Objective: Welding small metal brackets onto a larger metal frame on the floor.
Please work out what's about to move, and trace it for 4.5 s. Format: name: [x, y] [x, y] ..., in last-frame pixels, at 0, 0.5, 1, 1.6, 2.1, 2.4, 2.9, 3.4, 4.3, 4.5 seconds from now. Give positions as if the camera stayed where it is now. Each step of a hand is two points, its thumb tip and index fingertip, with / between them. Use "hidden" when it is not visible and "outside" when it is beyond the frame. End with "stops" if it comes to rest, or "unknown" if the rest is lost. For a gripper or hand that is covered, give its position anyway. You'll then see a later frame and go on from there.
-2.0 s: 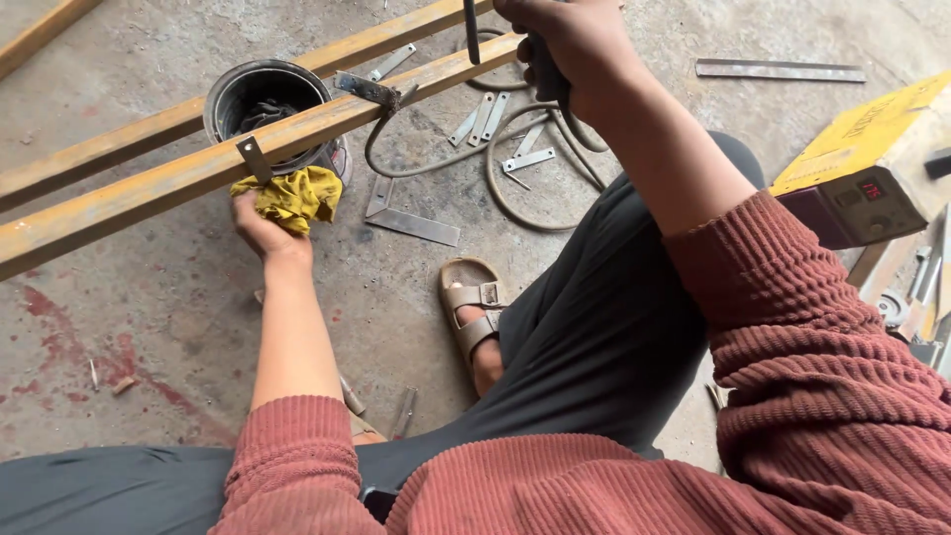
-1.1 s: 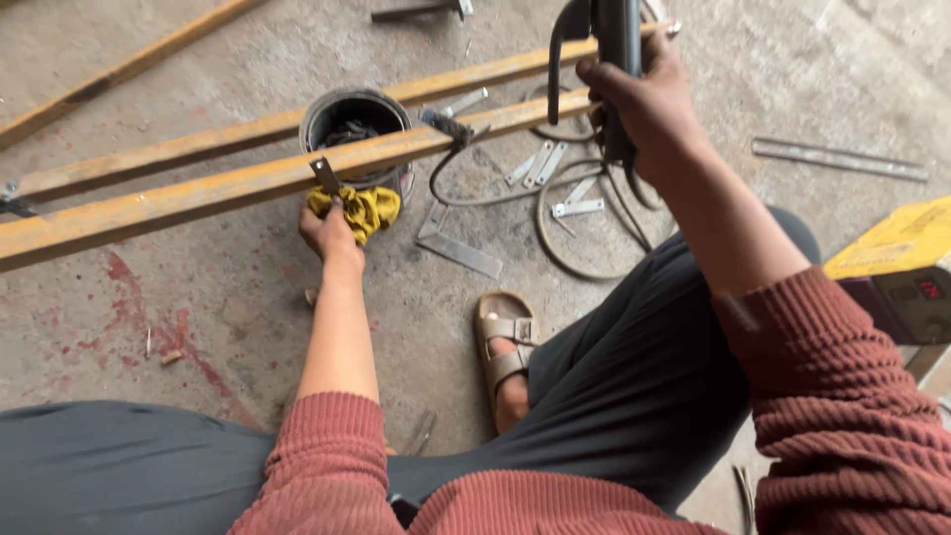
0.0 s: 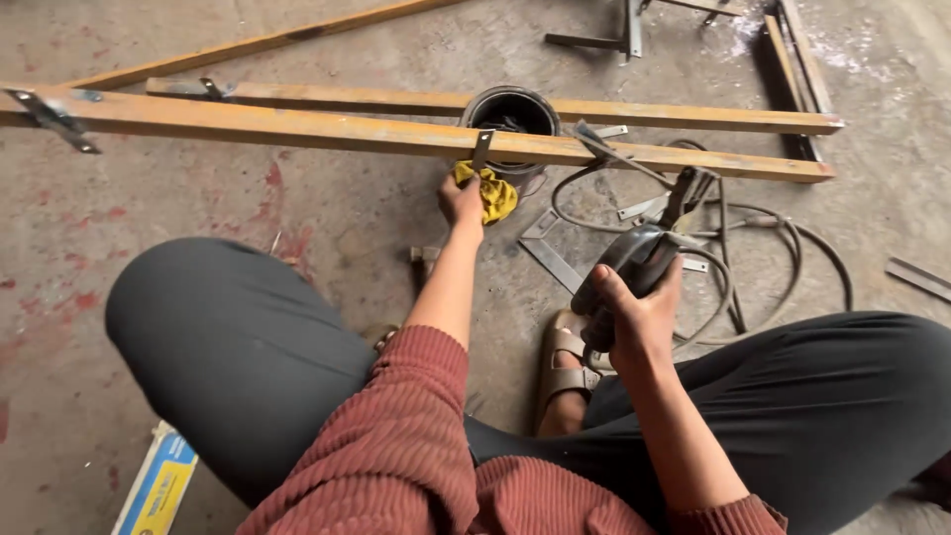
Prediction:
welding electrode holder with rod: [639, 260] [624, 257] [609, 258] [619, 271] [630, 290] [615, 314] [612, 309] [597, 303] [588, 304] [588, 306]
right hand: [599, 270]/[636, 247] [577, 268]/[616, 246] [555, 291]/[603, 260] [562, 294]/[614, 261] [591, 297]/[634, 267] [602, 311]/[608, 302] [592, 308]/[605, 301] [577, 299]/[589, 292] [566, 305]/[581, 293] [567, 306]/[581, 294]

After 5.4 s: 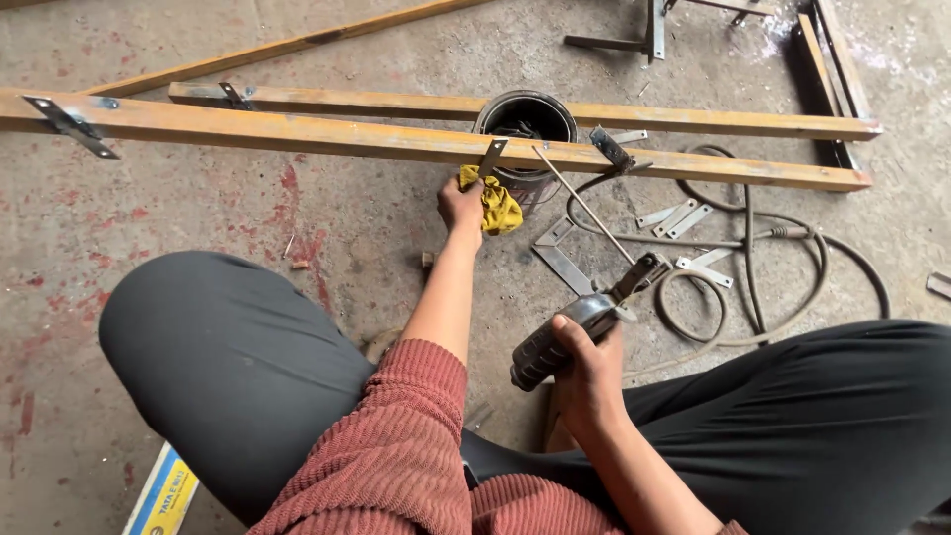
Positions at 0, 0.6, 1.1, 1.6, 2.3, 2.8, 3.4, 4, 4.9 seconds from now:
welding electrode holder with rod: [584, 320] [579, 329] [567, 335] [574, 331] [575, 330] [577, 329] stops

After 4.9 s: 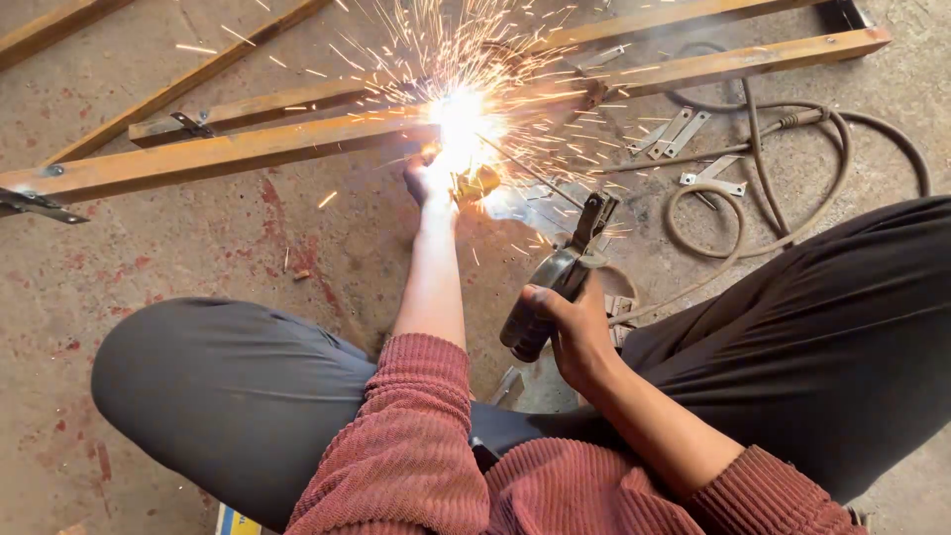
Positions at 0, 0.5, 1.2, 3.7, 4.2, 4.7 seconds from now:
welding electrode holder with rod: [556, 279] [558, 275] [561, 272] hidden hidden [570, 243]
yellow cloth: [475, 181] [472, 171] [469, 170] [411, 111] [351, 146] [343, 128]
small flat metal bracket: hidden [449, 123] [448, 119] [437, 98] stops
left hand: [444, 147]/[439, 145] [448, 147]/[441, 144] [445, 148]/[443, 150] [415, 122]/[401, 95] [437, 138]/[408, 83] [444, 132]/[407, 82]

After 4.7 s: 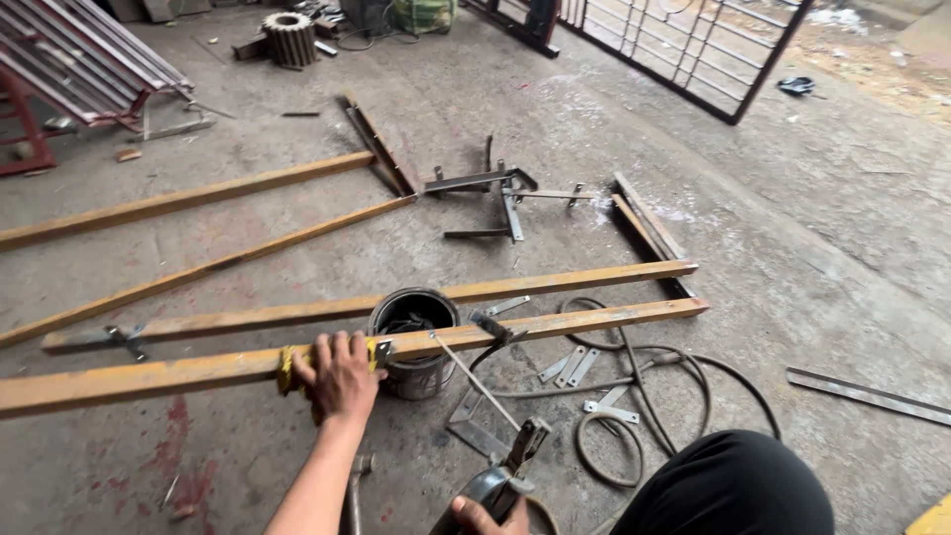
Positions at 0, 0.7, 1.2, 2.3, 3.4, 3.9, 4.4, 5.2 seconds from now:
welding electrode holder with rod: [495, 484] [486, 492] [498, 461] [454, 511] outside outside outside [409, 529]
yellow cloth: [291, 369] [343, 389] [363, 480] outside outside outside outside outside
left hand: [383, 374]/[357, 334] [337, 346]/[346, 325] [352, 488]/[362, 472] outside outside outside outside outside
right hand: [464, 529]/[479, 513] [453, 492]/[459, 489] [462, 471]/[485, 450] outside/[440, 506] outside/[412, 521] outside/[417, 519] outside/[427, 519] outside/[432, 516]

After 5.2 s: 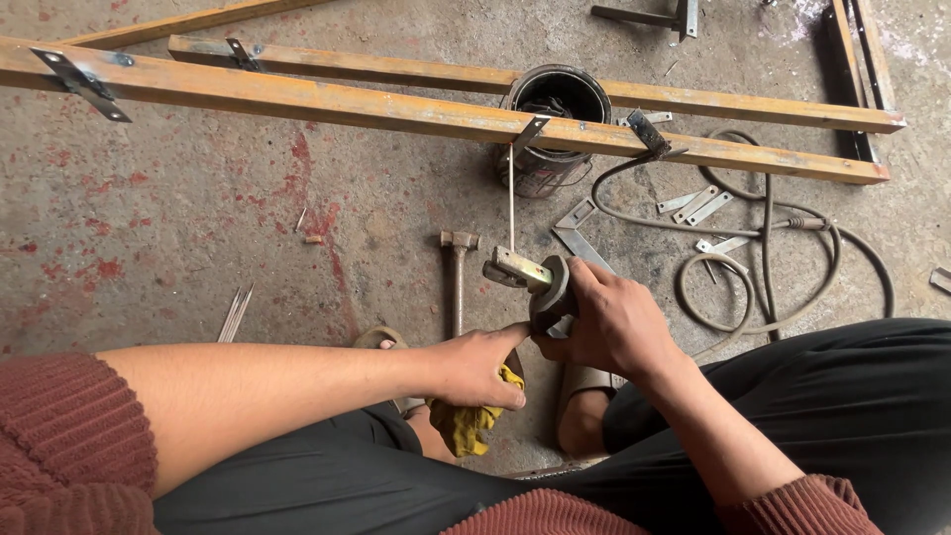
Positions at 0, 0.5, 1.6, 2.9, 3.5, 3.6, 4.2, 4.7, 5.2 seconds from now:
welding electrode holder with rod: [547, 293] [551, 286] [841, 201] [875, 228] [586, 190] [574, 175] [545, 206] [533, 209] [528, 206]
yellow cloth: [471, 422] [475, 417] [416, 421] [470, 451] [419, 274] [393, 301] [488, 327] [508, 325] [498, 323]
low perforated stool: hidden hidden [526, 450] [546, 521] outside outside hidden hidden hidden
left hand: [519, 402]/[531, 329] [519, 400]/[527, 319] [475, 448]/[488, 408] outside/[536, 509] [506, 335]/[517, 300] [496, 338]/[502, 305] [537, 268]/[527, 225] [533, 257]/[527, 233] [545, 273]/[517, 236]
right hand: [544, 343]/[572, 288] [542, 334]/[558, 272] [787, 212]/[761, 178] [812, 333]/[840, 239] [600, 263]/[619, 162] [575, 255]/[610, 156] [529, 261]/[563, 197] [531, 261]/[551, 186] [526, 246]/[544, 187]

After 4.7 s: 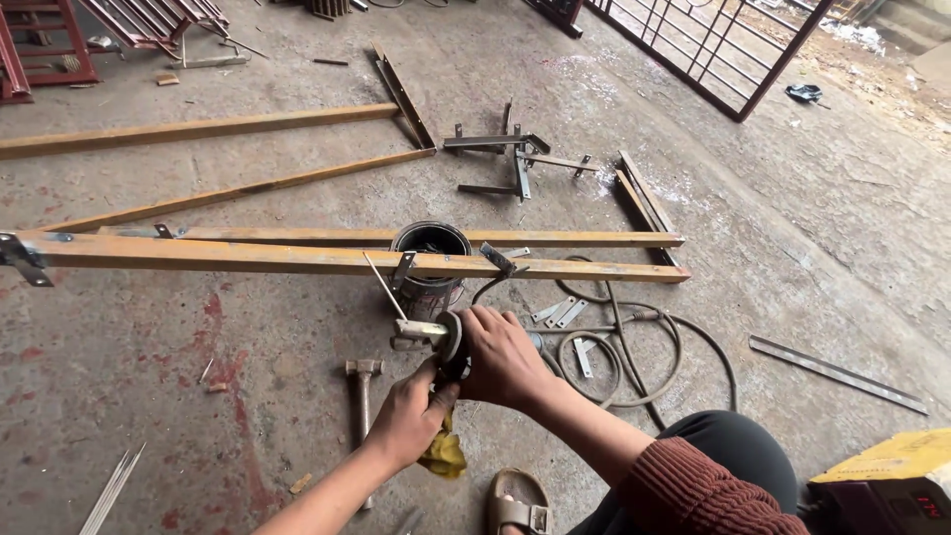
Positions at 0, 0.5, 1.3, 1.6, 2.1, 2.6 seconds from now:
left hand: [455, 385]/[448, 367] [467, 396]/[441, 371] [465, 396]/[443, 367] [471, 397]/[455, 375] stops

